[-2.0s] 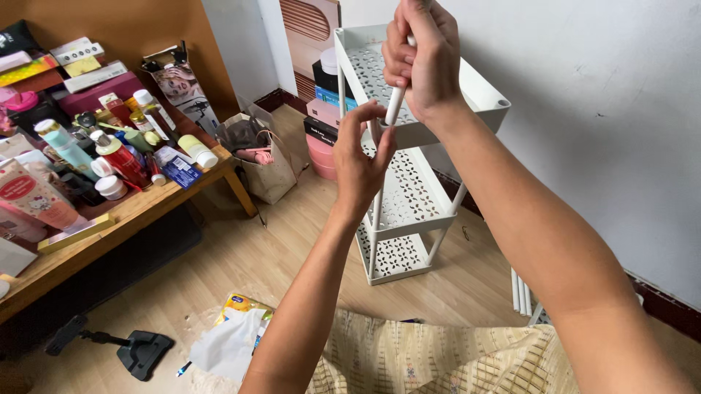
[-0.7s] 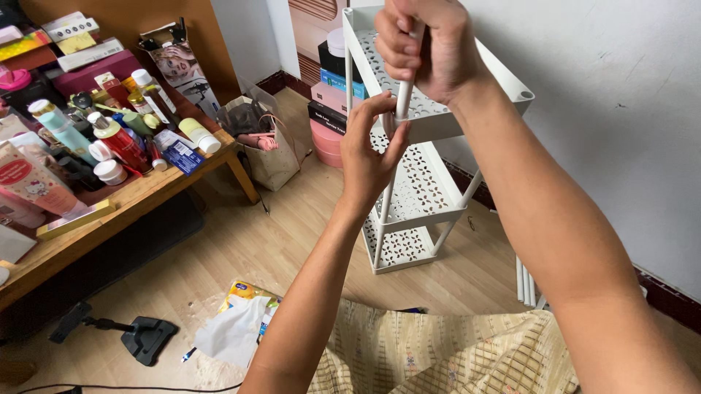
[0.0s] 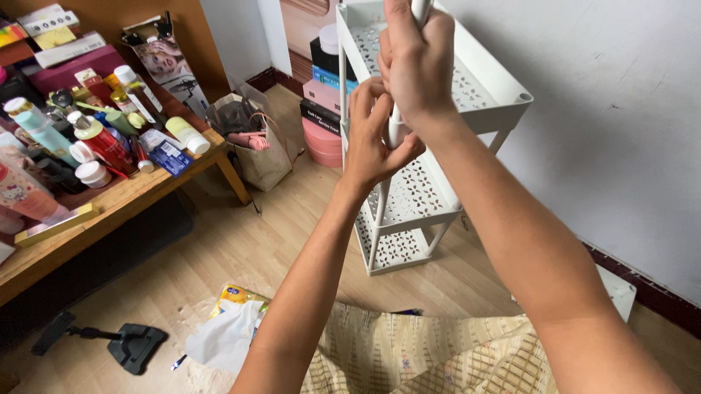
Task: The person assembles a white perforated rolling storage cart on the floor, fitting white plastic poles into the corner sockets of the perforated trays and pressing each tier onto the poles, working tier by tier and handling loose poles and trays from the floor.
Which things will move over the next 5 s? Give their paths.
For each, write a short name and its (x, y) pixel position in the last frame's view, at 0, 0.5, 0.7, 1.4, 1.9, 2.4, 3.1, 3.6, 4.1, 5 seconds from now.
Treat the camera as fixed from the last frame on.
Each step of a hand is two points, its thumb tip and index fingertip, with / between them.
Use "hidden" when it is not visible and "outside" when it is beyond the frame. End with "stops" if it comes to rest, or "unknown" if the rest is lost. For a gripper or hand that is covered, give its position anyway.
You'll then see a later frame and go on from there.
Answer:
white plastic pole: (412, 49) (414, 7) outside outside outside outside outside outside outside outside
left hand: (421, 135)/(400, 100) (418, 129)/(411, 89) (421, 129)/(413, 91) (418, 126)/(409, 102) (419, 126)/(415, 102) (418, 121)/(408, 106) (415, 124)/(416, 101) (419, 120)/(409, 105) (420, 118)/(418, 96) (402, 102)/(405, 88)
right hand: outside/(407, 51) outside/(409, 45) outside/(417, 40) outside/(407, 49) outside/(415, 37) outside/(408, 29) outside/(406, 35) outside/(417, 37) outside/(401, 50) outside/(409, 34)

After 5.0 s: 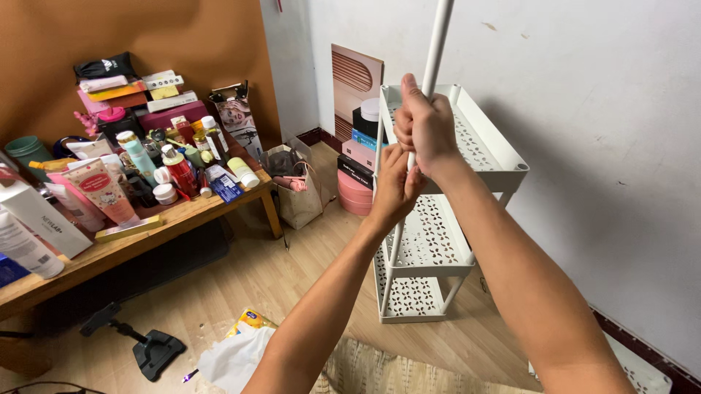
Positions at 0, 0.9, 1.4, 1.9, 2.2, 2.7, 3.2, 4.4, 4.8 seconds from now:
white tiered storage cart: (427, 228) (428, 219) (391, 261) (391, 261) (391, 261) (391, 261) (391, 261) (391, 261) (414, 210)
white plastic pole: (428, 85) (428, 76) (332, 96) stops
white plastic pole: (533, 350) (533, 350) (533, 350) (533, 350) (533, 350) (533, 350) (528, 338) (580, 223) (586, 148)
left hand: (419, 167)/(422, 156) (417, 160)/(406, 144) (522, 263)/(514, 240) (524, 369)/(524, 354) outside/(522, 389) outside/(514, 383) outside (543, 232)/(540, 206) (518, 183)/(514, 172)
right hand: (410, 76)/(425, 118) (412, 104)/(420, 107) (542, 161)/(547, 164) (550, 300)/(554, 305) (532, 374)/(534, 371) (517, 381)/(527, 386) (518, 377)/(527, 381) (548, 229)/(547, 238) (629, 117)/(590, 122)

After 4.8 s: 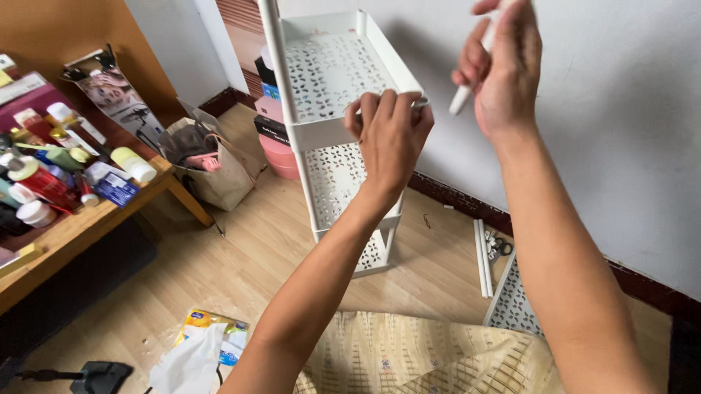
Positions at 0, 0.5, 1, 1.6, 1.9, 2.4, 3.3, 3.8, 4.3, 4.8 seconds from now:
white tiered storage cart: (342, 159) (329, 173) (327, 184) (327, 188) (327, 189) (326, 194) (328, 195) (328, 196) (336, 178) (339, 180)
white plastic pole: (482, 55) (347, 40) (330, 48) (322, 45) (323, 48) (327, 46) (325, 46) (318, 46) (322, 35) (324, 41)
left hand: (426, 108)/(419, 97) (339, 131)/(330, 121) (329, 138)/(318, 123) (335, 140)/(321, 130) (336, 139)/(319, 131) (336, 140)/(319, 132) (337, 142)/(319, 134) (335, 146)/(318, 140) stops
right hand: (516, 8)/(481, 22) outside/(348, 10) outside/(329, 20) outside/(324, 22) outside/(320, 24) outside/(319, 48) (294, 3)/(324, 67) outside/(319, 33) outside/(313, 30) outside/(319, 43)

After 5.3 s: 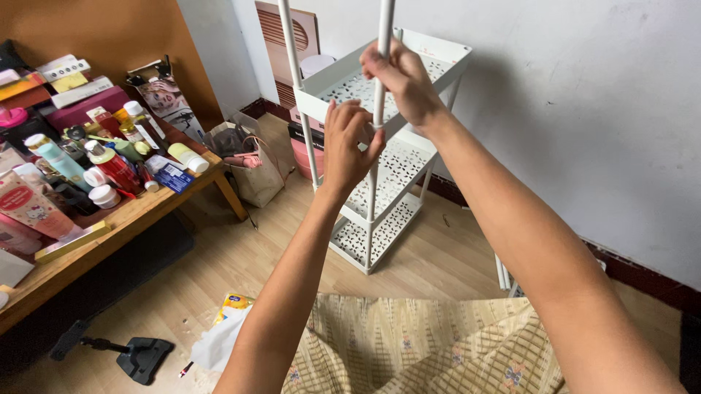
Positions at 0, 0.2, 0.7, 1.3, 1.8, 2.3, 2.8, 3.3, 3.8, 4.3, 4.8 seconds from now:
white tiered storage cart: (383, 170) (382, 166) (378, 170) (362, 172) (352, 208) (352, 208) (352, 208) (352, 208) (352, 208) (351, 163) (345, 155)
white plastic pole: (383, 46) outside stops
white plastic pole: (499, 273) (499, 273) (499, 273) (499, 273) (499, 273) (499, 273) (499, 273) (491, 253) (501, 214) (527, 79) outside
left hand: (381, 131)/(370, 117) (376, 154)/(348, 130) (354, 177)/(361, 188) (290, 166)/(292, 167) (423, 222)/(415, 205) (490, 296)/(490, 281) (499, 310)/(488, 297) (493, 309)/(490, 303) (479, 247)/(474, 235) (449, 122)/(454, 138) (399, 128)/(411, 137)
right hand: (367, 54)/(367, 68) (411, 77)/(408, 87) (460, 76)/(469, 84) (464, 99)/(451, 123) (477, 163)/(477, 171) (507, 256)/(504, 257) (489, 292)/(495, 288) (488, 291)/(493, 291) (485, 235)/(491, 233) (536, 59)/(516, 66) outside

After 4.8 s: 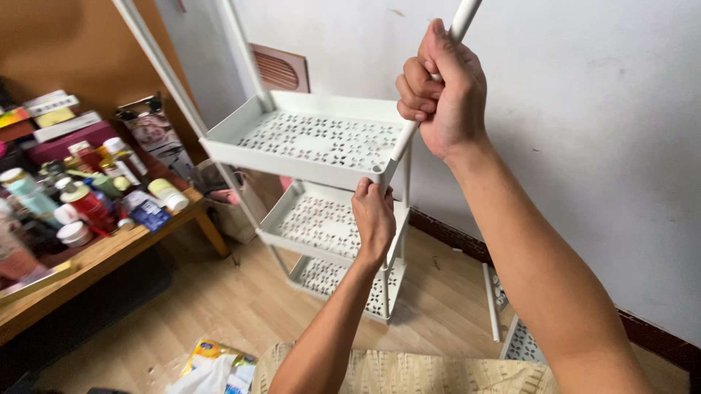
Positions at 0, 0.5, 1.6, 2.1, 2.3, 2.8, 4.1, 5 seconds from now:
white tiered storage cart: (329, 202) (333, 196) (336, 206) (332, 200) (330, 204) (338, 204) (365, 212) (363, 212)
white plastic pole: (436, 71) (382, 77) (358, 98) (354, 101) (354, 109) (345, 109) (340, 117) (342, 118)
left hand: (374, 185)/(387, 195) (357, 183)/(365, 195) (359, 189)/(345, 175) (360, 191)/(323, 177) (339, 182)/(347, 186) (343, 189)/(352, 192) (369, 208)/(367, 221) (370, 204)/(376, 213)
right hand: (445, 21)/(439, 73) (367, 41)/(381, 88) (336, 80)/(353, 114) (330, 54)/(356, 94) (327, 58)/(355, 96) (309, 78)/(346, 115) (313, 73)/(350, 114) (316, 82)/(353, 108)

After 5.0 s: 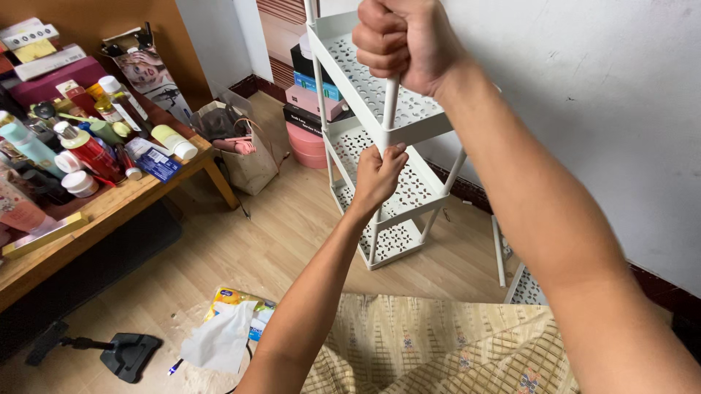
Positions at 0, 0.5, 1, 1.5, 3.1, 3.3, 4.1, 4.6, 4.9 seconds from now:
white tiered storage cart: (386, 159) (389, 154) (389, 160) (391, 159) (390, 194) stops
white plastic pole: (498, 251) (498, 251) (498, 251) (498, 251) (498, 251) (498, 251) (492, 261) (494, 258) (501, 229)
left hand: (401, 149)/(406, 160) (402, 150)/(401, 164) (405, 150)/(405, 166) (406, 151)/(402, 168) (508, 248)/(499, 230) (504, 281)/(499, 266) (489, 316)/(486, 301) (486, 301)/(484, 290) (485, 278)/(483, 269)
right hand: outside/(415, 32) outside/(395, 44) (382, 9)/(411, 41) (386, 1)/(398, 44) (511, 155)/(518, 167) (513, 202)/(515, 204) (485, 290)/(495, 286) (485, 279)/(488, 283) (485, 253)/(489, 253)

